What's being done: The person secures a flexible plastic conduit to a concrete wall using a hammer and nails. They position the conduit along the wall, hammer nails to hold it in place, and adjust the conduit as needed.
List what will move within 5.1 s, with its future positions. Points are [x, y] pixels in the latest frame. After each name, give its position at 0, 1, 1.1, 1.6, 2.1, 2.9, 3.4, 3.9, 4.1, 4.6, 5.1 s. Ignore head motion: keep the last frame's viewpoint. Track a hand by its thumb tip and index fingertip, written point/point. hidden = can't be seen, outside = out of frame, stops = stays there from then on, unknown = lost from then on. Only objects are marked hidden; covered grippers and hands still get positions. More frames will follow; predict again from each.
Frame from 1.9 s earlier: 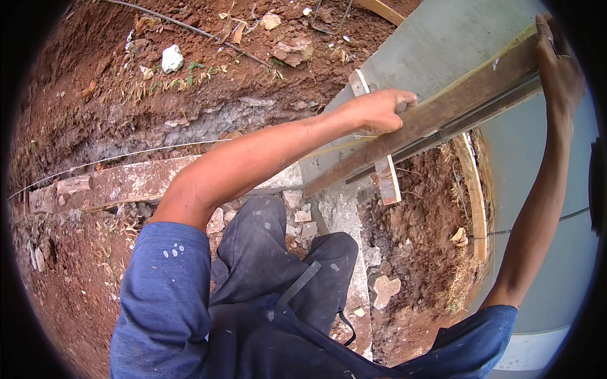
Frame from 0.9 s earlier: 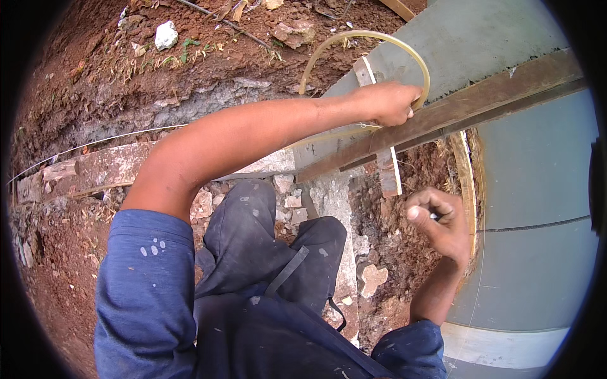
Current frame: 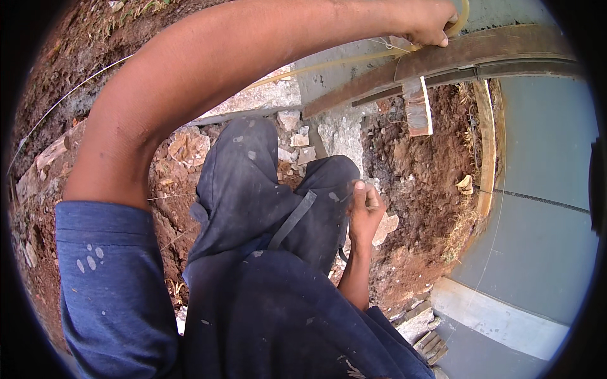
translucent yellowish flexible tube: [457, 27] [440, 21] [430, 21] [456, 32] [441, 28] [446, 36] [462, 28] stops
small metal nail: hidden [530, 350] [501, 189] [420, 69] [416, 64] [418, 59] [424, 59] [424, 59] [423, 57] stops
left hand: [442, 43]/[443, 34] [430, 34]/[432, 32] [429, 35]/[431, 32] [439, 43]/[440, 37] [437, 40]/[439, 36] [436, 39]/[442, 39] [444, 42]/[447, 36] [446, 44]/[452, 39] [444, 40]/[451, 35] [445, 41]/[451, 36] [442, 39]/[447, 34]

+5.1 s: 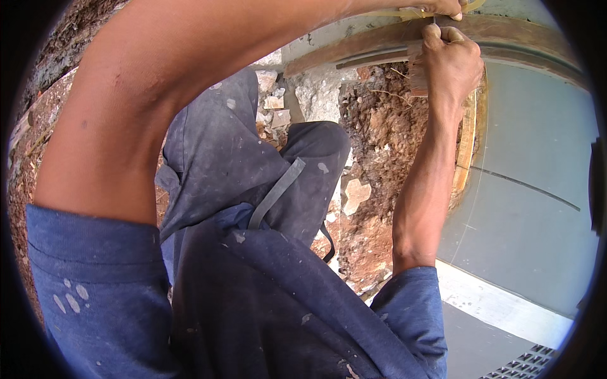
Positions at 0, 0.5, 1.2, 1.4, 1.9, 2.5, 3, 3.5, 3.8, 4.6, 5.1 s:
translucent yellowish flexible tube: [472, 7] [472, 4] [477, 3] [479, 7] [475, 4] [481, 4] [481, 6] [480, 5] [484, 12] [479, 8] [478, 11]
small metal nail: [434, 21] [436, 36] [435, 21] [436, 22] [432, 20] [453, 61] [438, 23] [436, 20] [505, 68] [435, 21] [432, 24]
right hand: [431, 28]/[432, 32] [438, 49]/[442, 61] [438, 29]/[443, 36] [438, 30]/[442, 32] [433, 30]/[438, 27] [456, 60]/[460, 72] [442, 28]/[445, 31] [437, 23]/[447, 29] [504, 71]/[501, 78] [438, 26]/[443, 39] [433, 30]/[438, 38]

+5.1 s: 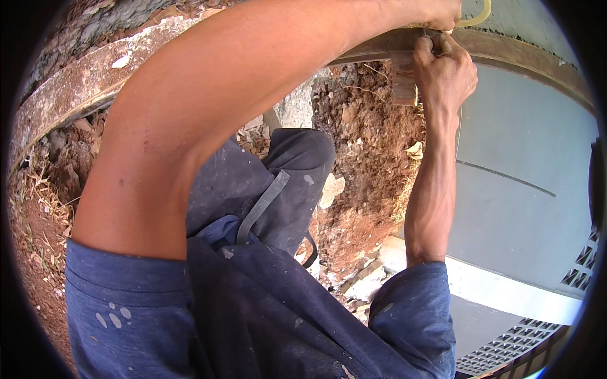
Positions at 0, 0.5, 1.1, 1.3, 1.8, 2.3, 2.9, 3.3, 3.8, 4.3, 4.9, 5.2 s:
translucent yellowish flexible tube: [472, 22] [473, 23] [468, 25] [466, 31] outside outside [251, 125] [415, 159] [463, 65] [473, 62] [470, 50] [468, 47]
small metal nail: [424, 33] [469, 66] [508, 76] [520, 85] [486, 1] outside hidden hidden hidden [420, 54] [418, 47] [417, 46]
left hand: [440, 24]/[441, 21] [445, 25]/[447, 19] [446, 33]/[453, 26] [445, 35]/[449, 28] [439, 28]/[443, 21] unknown
right hand: [425, 40]/[428, 47] [470, 78]/[460, 76] [508, 89]/[501, 76] [519, 87]/[514, 75] outside outside [424, 72]/[411, 64] [373, 156]/[351, 145] [421, 46]/[424, 44] [430, 48]/[431, 45] [426, 40]/[432, 37] [425, 38]/[432, 34]

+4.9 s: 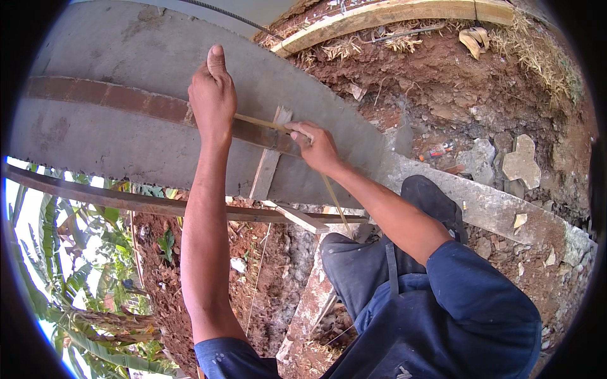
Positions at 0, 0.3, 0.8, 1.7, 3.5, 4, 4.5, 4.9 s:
translucent yellowish flexible tube: [261, 122] [260, 121] [264, 121] [265, 128] [271, 124] [278, 109] [289, 120] [301, 107]
small metal nail: [306, 136] [307, 134] [319, 139] [318, 145] [326, 140] [335, 124] [333, 125] [339, 111]
left hand: [216, 45]/[219, 84] [226, 44]/[220, 72] [228, 45]/[220, 56] [217, 54]/[209, 72] [186, 43]/[179, 42] [197, 37]/[196, 27] [224, 66]/[245, 35] [288, 95]/[290, 79]
right hand: [294, 134]/[288, 125] [293, 138]/[286, 126] [313, 140]/[298, 130] [306, 142]/[298, 135] [308, 141]/[301, 133] [315, 129]/[312, 119] [313, 132]/[310, 122] [319, 122]/[315, 111]

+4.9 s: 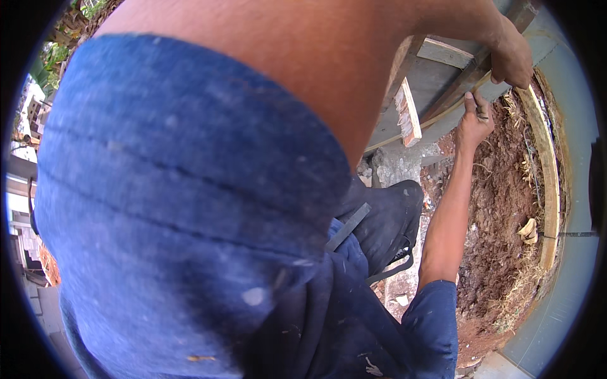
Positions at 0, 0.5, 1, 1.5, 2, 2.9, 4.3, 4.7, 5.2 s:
translucent yellowish flexible tube: [484, 80] [473, 77] [467, 68] [464, 63] [464, 68] [462, 71] [467, 78] stops
small metal nail: [481, 115] [472, 106] [461, 94] [456, 88] [454, 90] [456, 88] [463, 76] stops
left hand: [503, 74]/[514, 78] [493, 68]/[498, 72] [484, 56]/[480, 60] [478, 55]/[474, 54] [470, 61]/[471, 61] [468, 63]/[468, 63] stops
right hand: [467, 94]/[473, 89] [461, 88]/[465, 81] [456, 84]/[459, 75] [451, 83]/[455, 70] [454, 86]/[457, 75] [455, 79]/[462, 76] stops

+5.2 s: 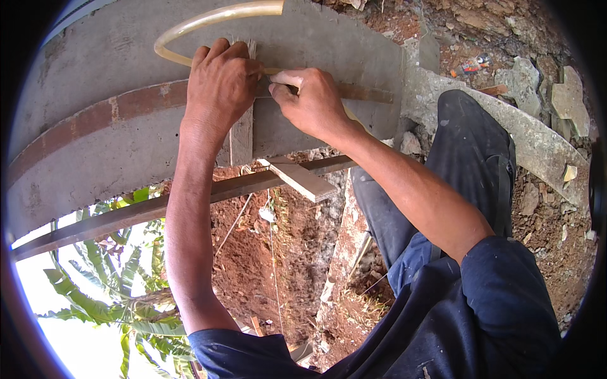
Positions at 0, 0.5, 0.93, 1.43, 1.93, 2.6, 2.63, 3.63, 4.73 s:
translucent yellowish flexible tube: [269, 70] [268, 70] [271, 72] [268, 70] [271, 70] [272, 78] [271, 78] [271, 68] [190, 54]
small metal nail: [268, 81] [268, 80] [269, 78] [270, 75] [269, 77] [306, 122] [291, 112] [270, 77] [174, 1]
left hand: [252, 72]/[256, 65] [253, 74]/[257, 68] [252, 72]/[255, 69] [253, 73]/[257, 69] [253, 72]/[256, 66] [251, 73]/[256, 69] [251, 75]/[256, 70] [252, 75]/[255, 70] [263, 88]/[276, 65]
right hand: [273, 87]/[272, 81] [272, 85]/[272, 85] [278, 127]/[276, 129] [278, 84]/[276, 81] [280, 85]/[276, 79] [315, 123]/[312, 123] [307, 116]/[305, 116] [274, 85]/[274, 87] [131, 58]/[140, 34]

